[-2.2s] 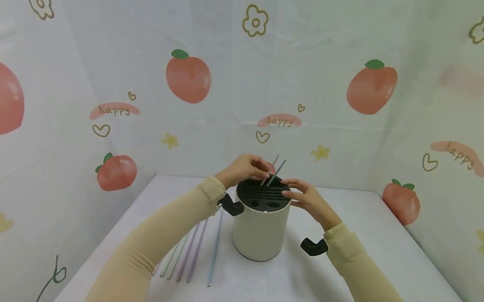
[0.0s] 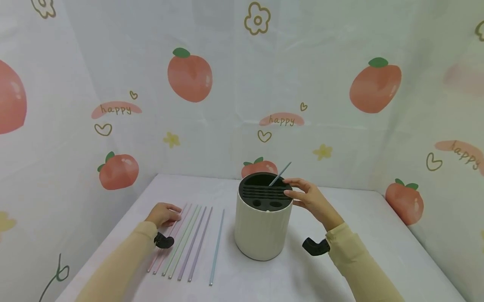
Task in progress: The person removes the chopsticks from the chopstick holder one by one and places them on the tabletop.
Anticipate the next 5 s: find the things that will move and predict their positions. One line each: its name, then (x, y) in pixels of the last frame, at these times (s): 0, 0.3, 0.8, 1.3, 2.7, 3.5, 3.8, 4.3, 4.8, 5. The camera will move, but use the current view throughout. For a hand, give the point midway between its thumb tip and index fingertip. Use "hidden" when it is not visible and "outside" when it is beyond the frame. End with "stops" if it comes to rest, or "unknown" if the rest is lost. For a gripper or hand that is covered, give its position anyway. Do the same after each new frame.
blue chopstick: (280, 174) (280, 174) (280, 174) (280, 174) (280, 174) (239, 125) (208, 159) (207, 230) (208, 241) (209, 241)
left hand: (177, 217) (177, 218) (177, 218) (180, 202) (276, 182) (235, 114) (204, 137) (209, 205) (211, 222) (212, 223)

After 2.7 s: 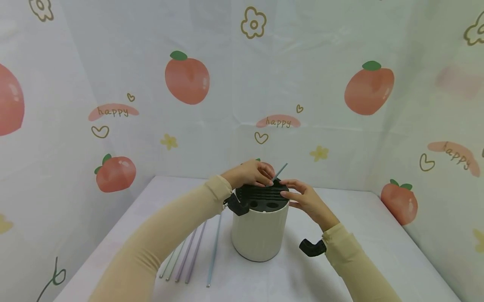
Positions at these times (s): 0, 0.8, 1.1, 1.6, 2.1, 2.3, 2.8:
blue chopstick: (277, 174) (235, 126) (205, 160) (204, 231) (205, 243) stops
left hand: (272, 182) (231, 116) (201, 138) (206, 206) (209, 223) stops

